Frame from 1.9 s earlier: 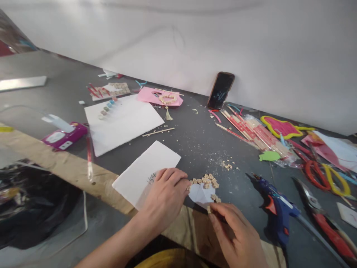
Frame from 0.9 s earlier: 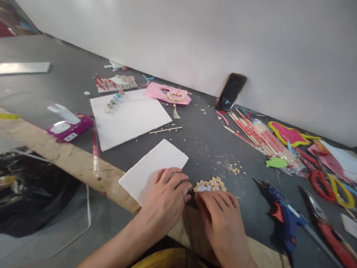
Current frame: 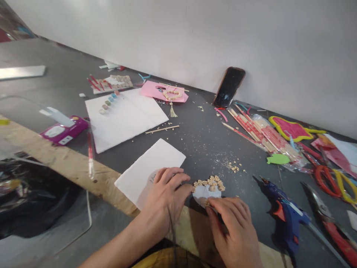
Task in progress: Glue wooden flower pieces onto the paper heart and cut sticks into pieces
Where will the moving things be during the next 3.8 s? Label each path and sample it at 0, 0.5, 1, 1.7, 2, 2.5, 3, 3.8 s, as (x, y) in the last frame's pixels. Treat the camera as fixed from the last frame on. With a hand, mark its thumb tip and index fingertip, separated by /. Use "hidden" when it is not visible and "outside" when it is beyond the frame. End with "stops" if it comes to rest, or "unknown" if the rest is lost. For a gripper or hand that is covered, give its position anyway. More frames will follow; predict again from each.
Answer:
wooden flower piece: (206, 203) (207, 203) (196, 194) (194, 196) stops
left hand: (188, 190)/(193, 191) (191, 188)/(195, 189) (187, 189)/(191, 189) (183, 192)/(187, 196) (183, 193)/(188, 198) (182, 193)/(188, 197) (183, 193)/(188, 197) (183, 196)/(188, 197)
right hand: (212, 208)/(208, 202) (213, 208)/(208, 203) (205, 202)/(198, 197) (204, 202)/(198, 198) (202, 202)/(197, 198) (203, 203)/(196, 198) (206, 203)/(193, 194) (209, 207)/(194, 198)

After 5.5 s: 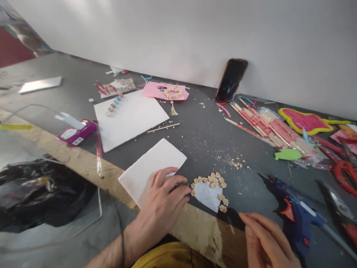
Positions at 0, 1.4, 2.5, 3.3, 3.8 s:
left hand: (186, 191)/(191, 192) (178, 182)/(185, 182) (171, 173)/(172, 177) (196, 195)/(199, 175) (213, 194)/(216, 176)

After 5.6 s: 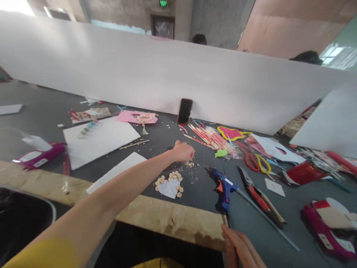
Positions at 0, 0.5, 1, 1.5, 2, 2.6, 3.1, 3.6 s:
blue hot glue gun: (225, 186) (225, 186) (225, 186) (225, 186) (225, 186) (225, 186) (224, 181) (234, 181)
left hand: (192, 155)/(193, 151) (191, 150)/(191, 146) (139, 147)/(146, 141) (142, 172)/(145, 163) (137, 175)/(148, 169) (143, 177)/(152, 172) (156, 167)/(164, 166) (181, 157)/(186, 157)

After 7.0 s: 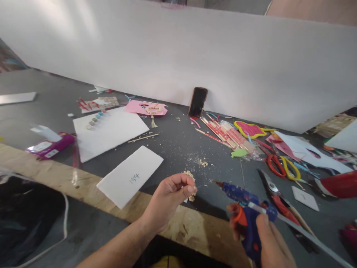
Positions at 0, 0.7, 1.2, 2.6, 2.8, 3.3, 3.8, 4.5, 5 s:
blue hot glue gun: (251, 210) (242, 186) (242, 186) (242, 186) (242, 186) (242, 186) (244, 191) (252, 195) (254, 197)
tiny cut wooden stick piece: (195, 189) (189, 195) (189, 194) (201, 204) (201, 206) (205, 208) (205, 209) (204, 213) (205, 216)
left hand: (197, 185)/(195, 189) (189, 190)/(187, 195) (189, 190)/(188, 193) (199, 199)/(199, 206) (200, 202)/(199, 207) (202, 202)/(203, 207) (202, 204)/(202, 209) (203, 208)/(201, 216) (203, 211)/(201, 217)
right hand: (257, 211)/(237, 214) (221, 165)/(217, 165) (211, 169)/(211, 171) (234, 212)/(229, 199) (249, 212)/(250, 201) (244, 219)/(247, 203) (248, 205)/(253, 192) (242, 213)/(244, 202) (244, 218)/(244, 205)

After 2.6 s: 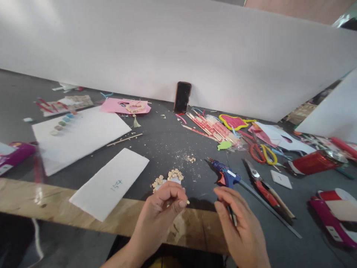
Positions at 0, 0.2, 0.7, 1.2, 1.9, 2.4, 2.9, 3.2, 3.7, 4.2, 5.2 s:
blue hot glue gun: (227, 176) (227, 176) (227, 176) (230, 181) (235, 184) (237, 185) (237, 186) (237, 187) (239, 183) stops
tiny cut wooden stick piece: (188, 202) (189, 203) (193, 204) (193, 205) (193, 209) (193, 212) (194, 214) (194, 214) (194, 213) (193, 214) (193, 216)
left hand: (186, 197)/(186, 204) (187, 199)/(187, 204) (190, 199)/(191, 204) (190, 201)/(190, 206) (191, 205)/(189, 212) (191, 207)/(189, 214) (193, 208)/(191, 216) (193, 208)/(192, 215) (193, 207)/(191, 212) (192, 208)/(190, 215) (187, 212)/(192, 216)
right hand: (221, 203)/(216, 191) (235, 200)/(236, 189) (231, 207)/(233, 191) (235, 193)/(239, 180) (229, 202)/(231, 191) (231, 207)/(230, 194) (232, 207)/(230, 193) (233, 206)/(232, 193) (235, 205)/(236, 189) (236, 203)/(236, 190) (197, 219)/(192, 219)

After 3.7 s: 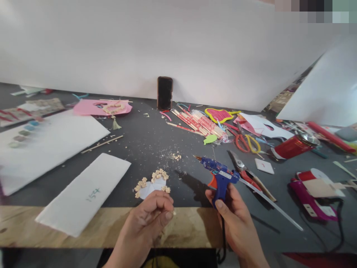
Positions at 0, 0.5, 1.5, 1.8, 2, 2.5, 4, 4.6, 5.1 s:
left hand: (173, 207)/(172, 213) (172, 208)/(170, 215) (167, 213)/(172, 217) (164, 214)/(170, 215) (168, 215)/(172, 219) (168, 213)/(172, 217) (147, 199)/(150, 203) (181, 192)/(184, 198) (173, 187)/(179, 186)
right hand: (219, 197)/(221, 181) (220, 196)/(221, 182) (177, 219)/(172, 220) (180, 217)/(176, 220) (178, 219)/(173, 222) (179, 217)/(174, 214) (210, 199)/(220, 200) (230, 202)/(228, 201) (234, 197)/(237, 213)

